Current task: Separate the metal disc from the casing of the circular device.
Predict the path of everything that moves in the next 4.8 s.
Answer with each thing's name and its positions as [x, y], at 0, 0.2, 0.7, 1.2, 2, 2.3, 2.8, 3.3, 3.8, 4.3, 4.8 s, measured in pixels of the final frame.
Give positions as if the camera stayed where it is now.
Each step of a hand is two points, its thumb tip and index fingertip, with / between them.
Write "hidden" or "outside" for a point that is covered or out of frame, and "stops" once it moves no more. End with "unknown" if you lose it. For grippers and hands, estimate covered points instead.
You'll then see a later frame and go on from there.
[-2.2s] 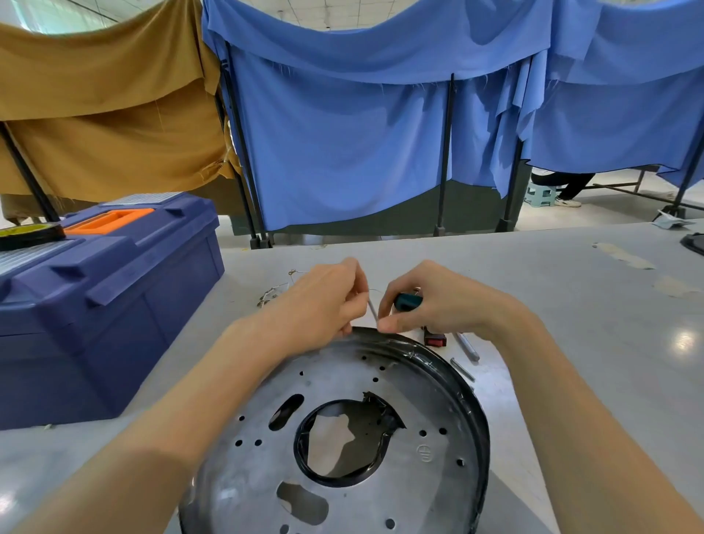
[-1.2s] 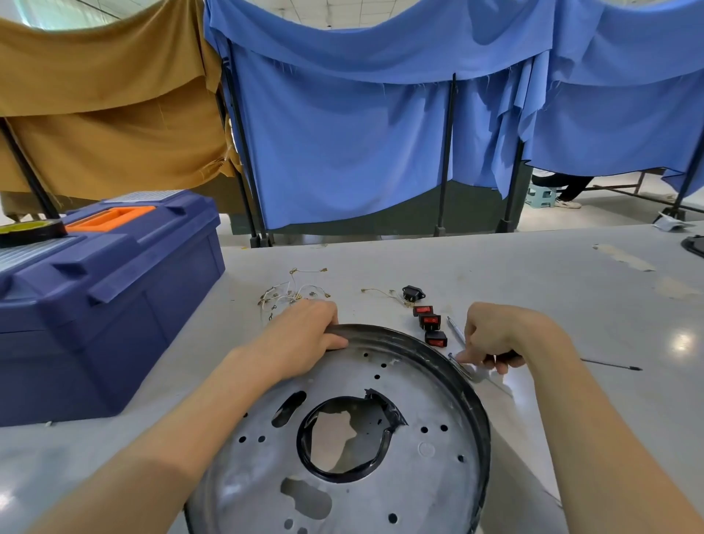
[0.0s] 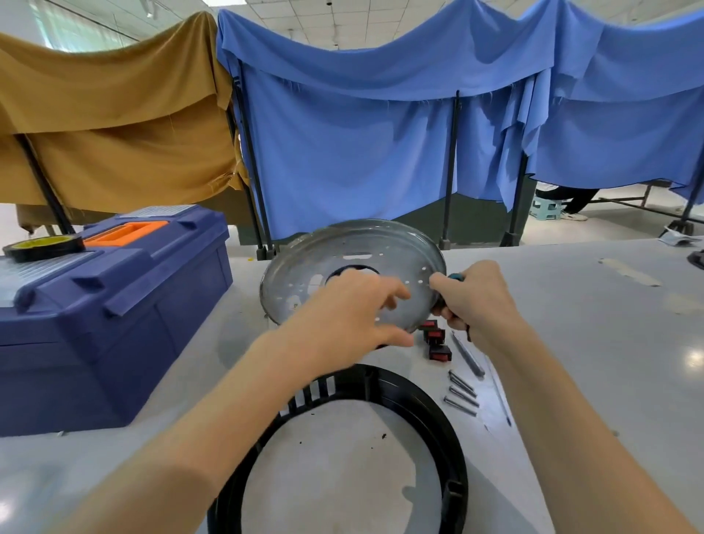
round perforated metal disc: [352, 275] [340, 282] [270, 274] [287, 276] [344, 262] [324, 253] [262, 305] [263, 311] [255, 312] stops
black plastic ring casing: [339, 479] [339, 479] [339, 479] [339, 479] [339, 479] [339, 479] [339, 479] [342, 473] [367, 447] [351, 409] [288, 380]
teal-handled screwdriver: [456, 288] [433, 288] [414, 302] [410, 306] [417, 308] [419, 307] [413, 312] [405, 360] [430, 337] [451, 334] [448, 330]
left hand: [421, 337]/[411, 293] [358, 335]/[373, 330] [260, 320]/[276, 305] [251, 311]/[265, 296] [313, 297]/[323, 284] [292, 291]/[300, 277] [247, 338]/[265, 321] [258, 345]/[274, 329] [316, 323]/[312, 331] [315, 340]/[283, 355] [247, 327]/[246, 336]
right hand: [435, 282]/[443, 290] [412, 290]/[417, 310] [375, 290]/[385, 315] [379, 301]/[382, 319] [387, 301]/[391, 321] [390, 301]/[394, 321] [384, 308]/[391, 329] [383, 394]/[389, 382] [410, 363]/[422, 367] [413, 337]/[420, 345] [398, 329]/[405, 337]

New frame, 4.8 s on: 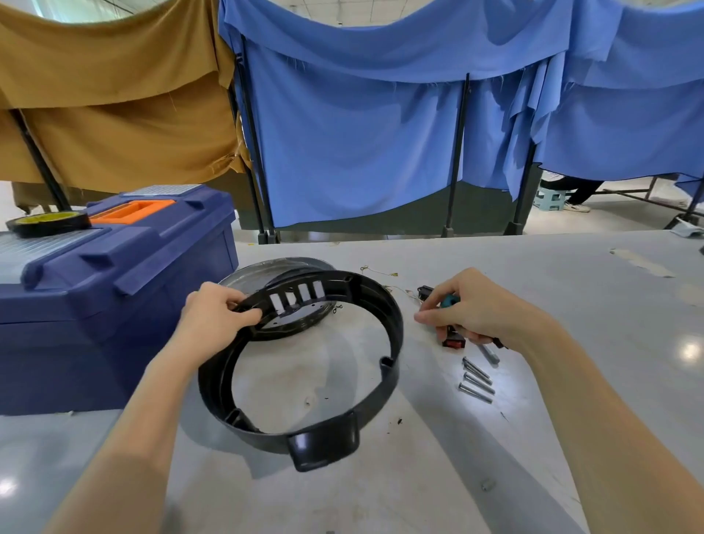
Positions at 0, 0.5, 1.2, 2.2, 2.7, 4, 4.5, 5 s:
black plastic ring casing: [301, 363] [288, 314] [289, 315] [298, 333] [298, 346] [299, 353] [310, 374] [315, 382]
teal-handled screwdriver: [468, 316] [353, 377] [426, 328] [474, 322] [370, 470] [486, 346] [485, 421] [485, 395]
small metal spacer: [310, 403] [310, 403] hidden [458, 353] [473, 368] hidden hidden hidden
small metal spacer: hidden hidden hidden [333, 533] [334, 522] [464, 357] hidden hidden
small metal spacer: [487, 484] [487, 484] [487, 484] [487, 484] [487, 484] [487, 484] [479, 485] [471, 441]
left hand: [259, 310]/[258, 319] [240, 318]/[235, 332] [246, 317]/[243, 328] [246, 323]/[242, 325] [242, 337]/[235, 347] [249, 342]/[246, 351] [257, 346]/[250, 358] [264, 348]/[260, 359]
right hand: [415, 314]/[422, 322] [320, 418]/[330, 379] [418, 348]/[424, 353] [462, 350]/[463, 351] [331, 525]/[340, 494] [479, 358]/[474, 359] [482, 500]/[486, 464] [472, 440]/[481, 436]

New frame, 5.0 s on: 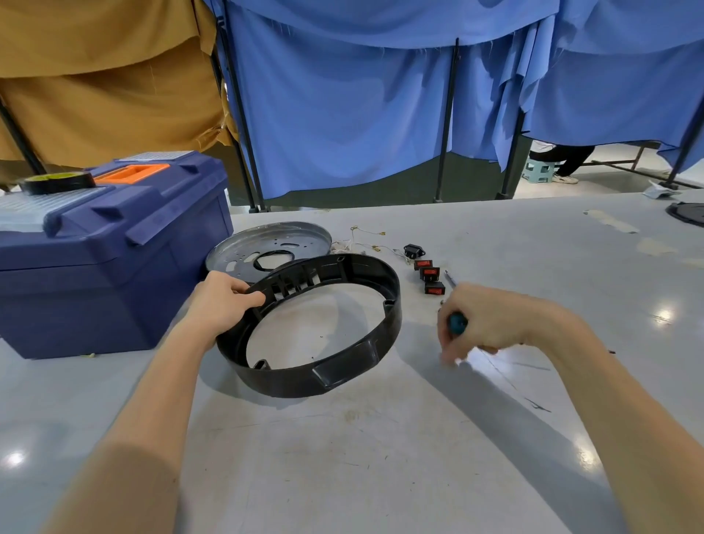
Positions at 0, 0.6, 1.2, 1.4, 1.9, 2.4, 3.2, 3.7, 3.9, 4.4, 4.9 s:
black plastic ring casing: [311, 325] [317, 327] [310, 243] [320, 252] [339, 252] [359, 276] [323, 304] [280, 274] [277, 277] [270, 274] [270, 274]
teal-handled screwdriver: [458, 324] [483, 282] [431, 279] [437, 273] [444, 267] [448, 268] [429, 276] [502, 230] [463, 250] [434, 250] [429, 247]
small metal spacer: [445, 362] [463, 293] hidden hidden hidden hidden hidden hidden hidden hidden hidden
left hand: [264, 297]/[261, 304] [271, 295]/[270, 301] [358, 314]/[357, 338] [377, 323]/[381, 345] [394, 310]/[400, 338] [161, 193]/[200, 202] [413, 254]/[413, 263] [387, 249]/[363, 240] [382, 250]/[368, 246] stops
right hand: [446, 361]/[454, 356] [465, 290]/[478, 300] [386, 264]/[382, 250] [399, 262]/[393, 262] [423, 269]/[427, 279] [430, 271]/[443, 279] [388, 271]/[397, 287] [537, 204]/[494, 226] [494, 220]/[482, 247] [462, 225]/[438, 251] [461, 219]/[432, 245]

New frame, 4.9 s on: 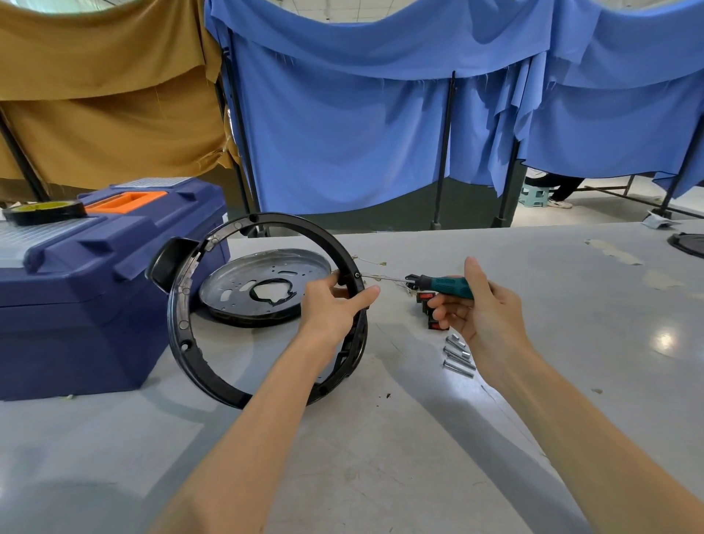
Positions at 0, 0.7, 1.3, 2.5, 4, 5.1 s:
black plastic ring casing: [266, 309] [288, 301] [313, 306] [300, 303] [285, 316] [290, 318]
teal-handled screwdriver: [433, 284] [412, 305] [424, 342] [444, 360] hidden [545, 361]
left hand: [379, 287]/[367, 283] [388, 291]/[368, 263] [390, 303]/[376, 273] [391, 309]/[377, 285] [363, 277]/[362, 271] [370, 280]/[364, 281]
right hand: [468, 256]/[437, 282] [414, 316]/[407, 315] [383, 305]/[381, 317] [387, 298]/[386, 321] [438, 305]/[455, 331] [487, 347]/[504, 371]

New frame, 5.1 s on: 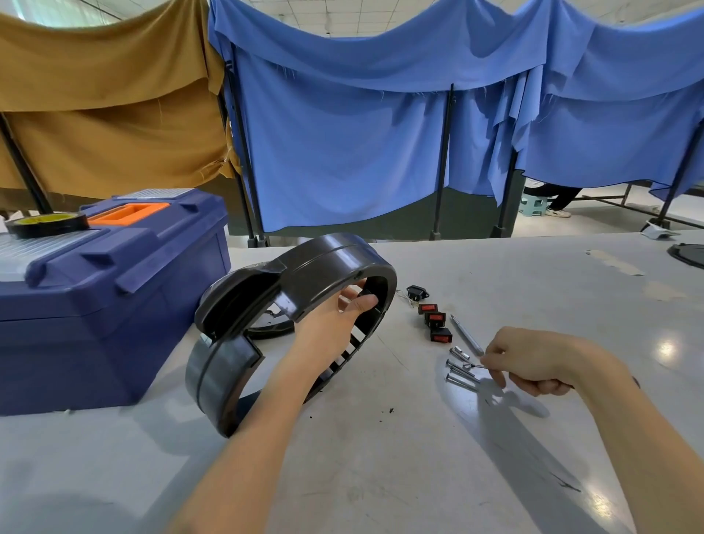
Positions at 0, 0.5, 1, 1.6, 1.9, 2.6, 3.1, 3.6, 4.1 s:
black plastic ring casing: [292, 330] [292, 331] [343, 375] [368, 335] [392, 291] [366, 301] [350, 370] [347, 375] [346, 374]
teal-handled screwdriver: [550, 375] [629, 367] [505, 379] [489, 389] [480, 370] [489, 379] [509, 392] [497, 367] [494, 376]
left hand: [372, 293]/[366, 293] [373, 293]/[368, 292] [398, 311]/[395, 299] [383, 335]/[418, 318] [393, 353]/[407, 353] [295, 303]/[299, 301] [268, 359]/[276, 353] [268, 362]/[277, 344] [268, 361]/[279, 345]
right hand: [490, 360]/[509, 385] [487, 357]/[538, 382] [450, 251]/[421, 332] [448, 331]/[466, 329] [464, 307]/[472, 314] [455, 278]/[453, 308] [441, 342]/[453, 360] [478, 339]/[480, 331] [500, 351]/[491, 354]

